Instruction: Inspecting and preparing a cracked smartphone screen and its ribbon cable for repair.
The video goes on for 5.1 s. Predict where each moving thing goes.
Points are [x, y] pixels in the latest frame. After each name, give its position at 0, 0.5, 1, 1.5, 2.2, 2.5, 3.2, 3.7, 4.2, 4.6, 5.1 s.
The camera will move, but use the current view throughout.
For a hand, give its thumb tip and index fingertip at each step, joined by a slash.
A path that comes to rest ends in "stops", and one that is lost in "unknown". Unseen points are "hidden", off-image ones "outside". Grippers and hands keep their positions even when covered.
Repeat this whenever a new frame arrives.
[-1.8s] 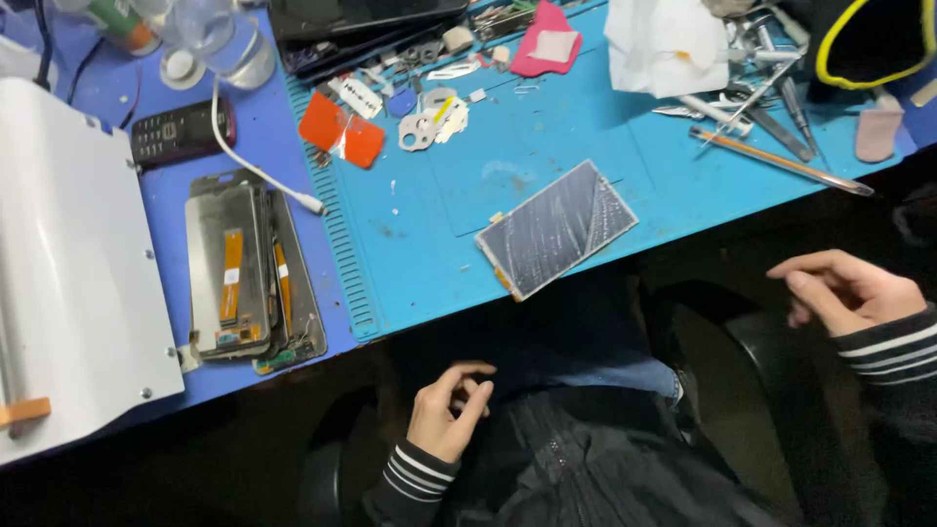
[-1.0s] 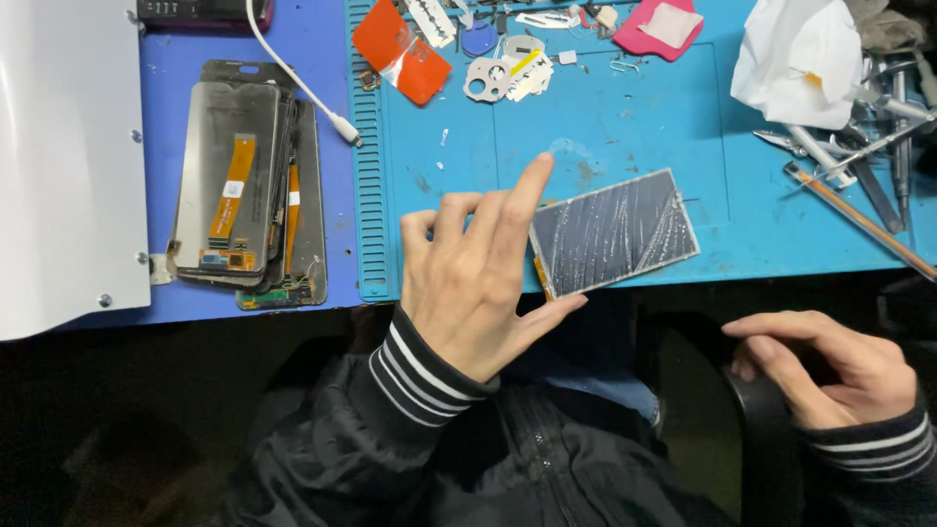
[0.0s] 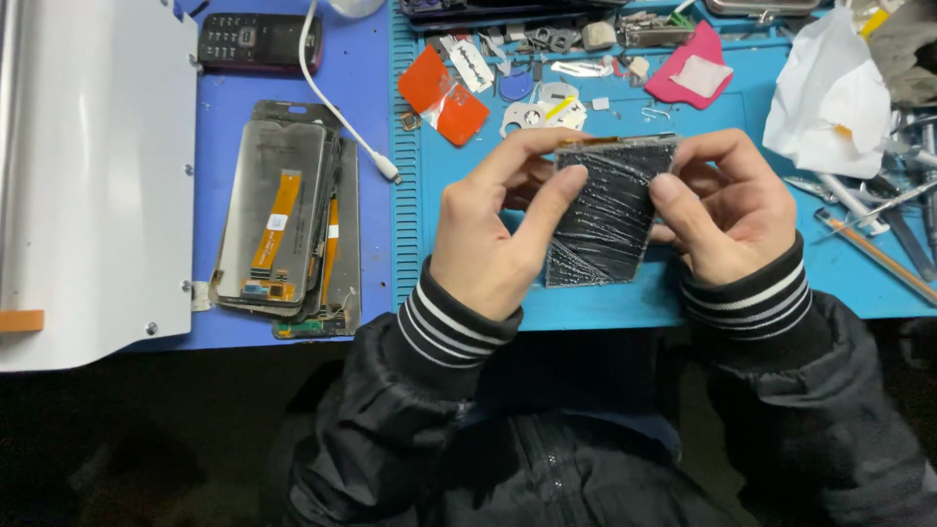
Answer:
cracked black phone screen with orange ribbon cable: [608, 211] [620, 187] [616, 185] stops
left hand: [579, 173]/[585, 147] [571, 187]/[572, 171] [567, 188]/[563, 180] [567, 184]/[564, 172] [575, 180]/[569, 164] [574, 178]/[567, 164] [574, 178]/[568, 168] [573, 179]/[566, 165] [571, 179]/[563, 165] [572, 180]/[566, 169] [555, 164]/[568, 173]
right hand: [660, 179]/[673, 165] [656, 166]/[689, 161] [664, 168]/[673, 121] [699, 89]/[686, 105] [699, 93]/[694, 98] [693, 103]/[692, 102] [693, 92]/[691, 104] [686, 89]/[689, 102] [690, 87]/[687, 107] [684, 116]/[687, 107] [686, 112]/[686, 112]

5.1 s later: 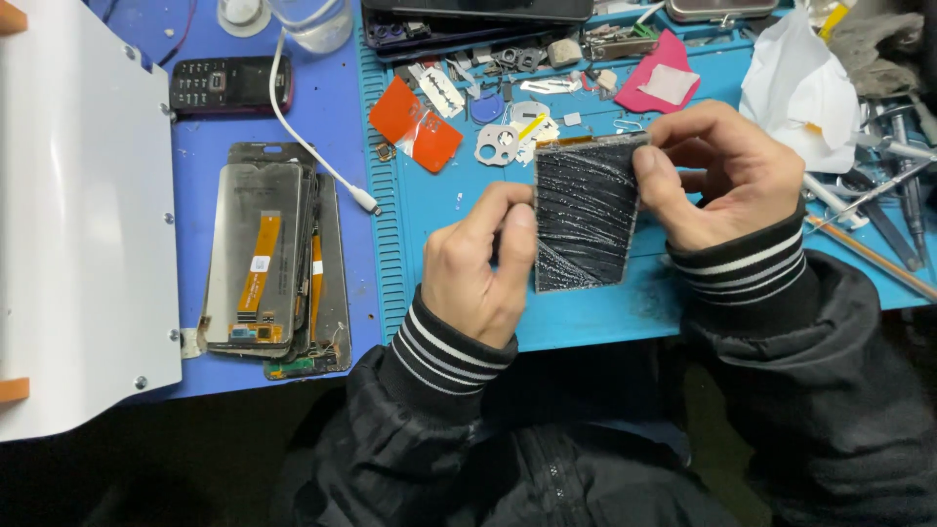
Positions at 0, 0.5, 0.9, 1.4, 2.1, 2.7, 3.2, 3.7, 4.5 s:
cracked black phone screen with orange ribbon cable: [586, 212] [575, 238] [580, 234] [579, 235] [578, 235] [578, 237] [574, 228] [572, 229] [554, 240]
left hand: [522, 210]/[538, 214] [545, 165]/[544, 178] [545, 171]/[550, 167] [536, 169]/[548, 165] [536, 180]/[536, 171] [534, 172]/[536, 174] [483, 159]/[525, 176] [527, 189]/[526, 176] [524, 196]/[521, 196]
right hand: [644, 146]/[645, 146] [621, 178]/[625, 171] [630, 168]/[632, 166] [629, 167]/[632, 168] [632, 164]/[633, 163] [629, 171]/[631, 169] [629, 167]/[636, 153] [628, 164]/[632, 157] [554, 174]/[544, 167]

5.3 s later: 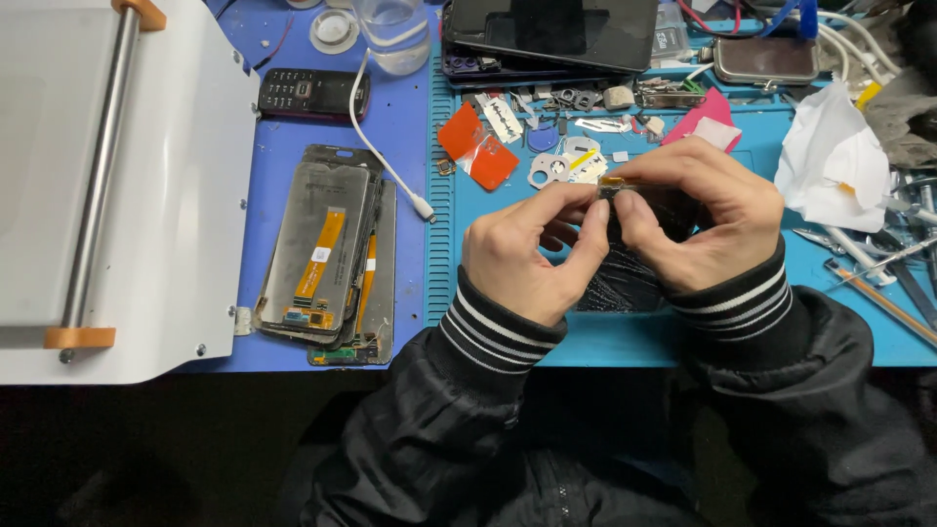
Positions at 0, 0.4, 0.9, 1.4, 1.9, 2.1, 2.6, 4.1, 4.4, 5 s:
left hand: [601, 209]/[601, 202] [601, 209]/[601, 201] [600, 211]/[602, 199] [606, 212]/[602, 223] [604, 219]/[597, 232] [601, 216]/[596, 232] [601, 215]/[594, 233] [595, 222]/[588, 244] [586, 219]/[582, 240] [590, 188]/[592, 199]
right hand: [626, 189]/[616, 178] [614, 185]/[611, 176] [619, 195]/[614, 180] [625, 188]/[621, 181] [618, 174]/[619, 185] [610, 185]/[620, 181] [611, 191]/[619, 180] [611, 192]/[617, 191] [599, 192]/[611, 186] [649, 189]/[617, 182]

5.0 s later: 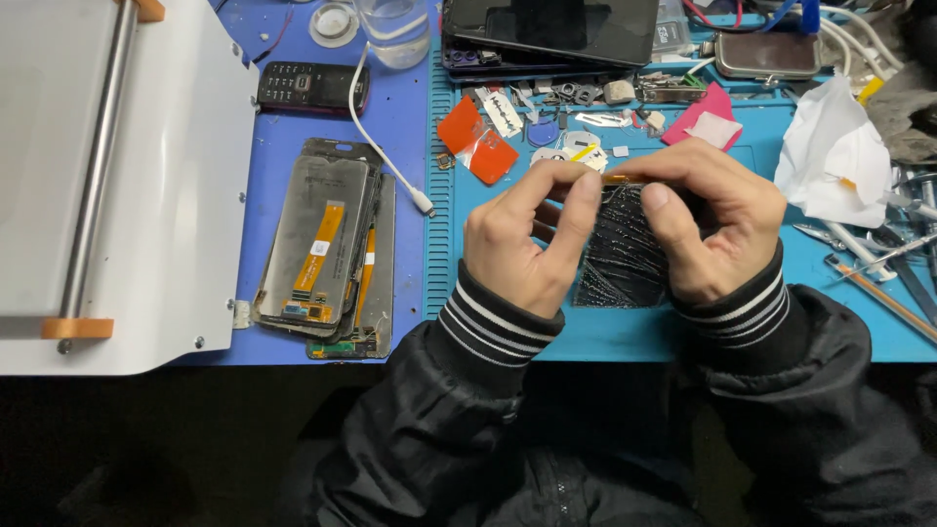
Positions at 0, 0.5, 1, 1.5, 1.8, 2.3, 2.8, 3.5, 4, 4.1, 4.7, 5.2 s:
left hand: [591, 182]/[593, 193] [602, 193]/[603, 195] [588, 184]/[597, 205] [601, 197]/[599, 204] [598, 194]/[599, 207] [598, 197]/[598, 206] [602, 198]/[595, 208] stops
right hand: [651, 183]/[619, 177] [643, 172]/[635, 174] [630, 190]/[626, 173] [631, 184]/[622, 170] [621, 169]/[618, 180] [622, 167]/[615, 180] [627, 167]/[623, 186] [642, 182]/[623, 173] [629, 173]/[640, 183] [637, 177]/[635, 180] [654, 174]/[638, 175] [655, 176]/[638, 177]

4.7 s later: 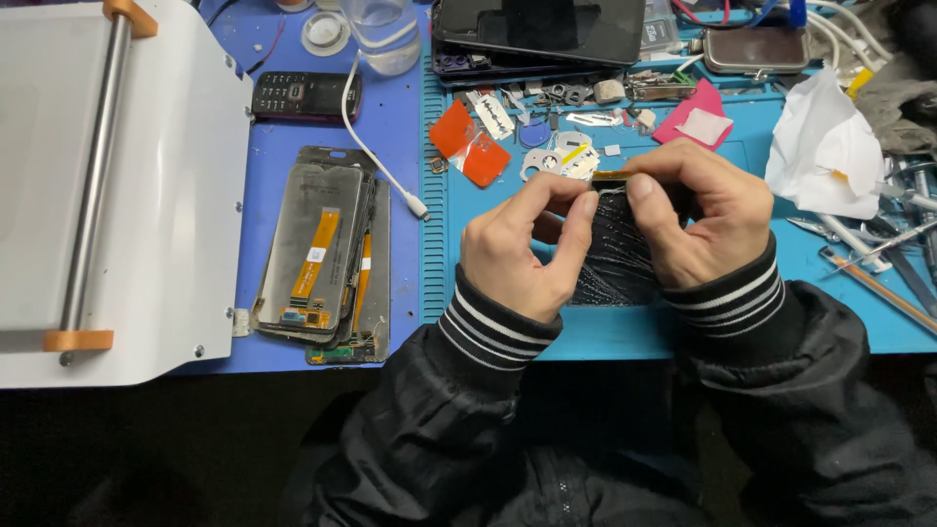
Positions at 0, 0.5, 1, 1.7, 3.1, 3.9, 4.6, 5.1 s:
right hand: [641, 173]/[625, 175] [642, 175]/[626, 176] [633, 186]/[624, 178] [619, 182]/[623, 186] [621, 179]/[621, 181] [648, 182]/[627, 178] [614, 178]/[622, 177] [617, 174]/[622, 175]

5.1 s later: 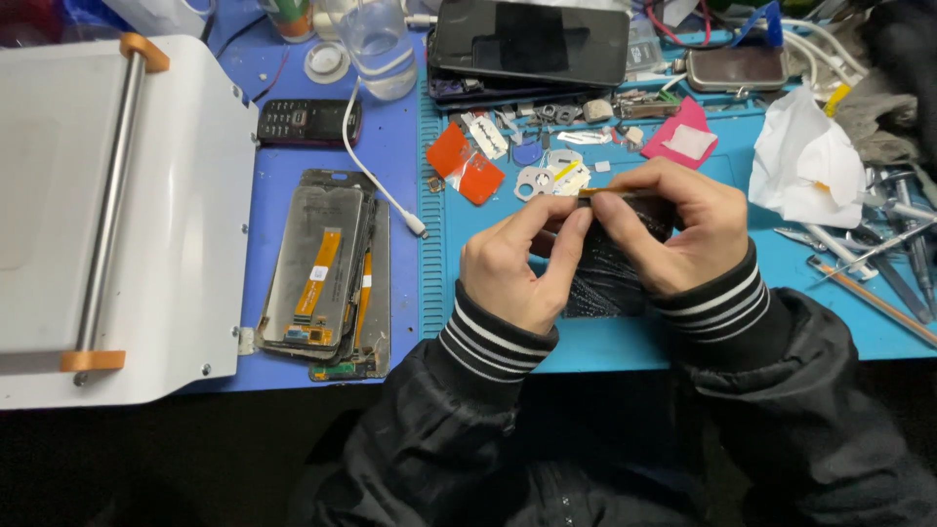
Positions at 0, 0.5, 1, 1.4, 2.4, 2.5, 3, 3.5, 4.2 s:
right hand: [602, 196]/[607, 197] [608, 200]/[603, 203] [618, 198]/[604, 203] [641, 190]/[606, 198] [644, 197]/[607, 195] [637, 195]/[606, 194] [645, 193]/[610, 198] [650, 190]/[608, 190] [662, 192]/[627, 200]

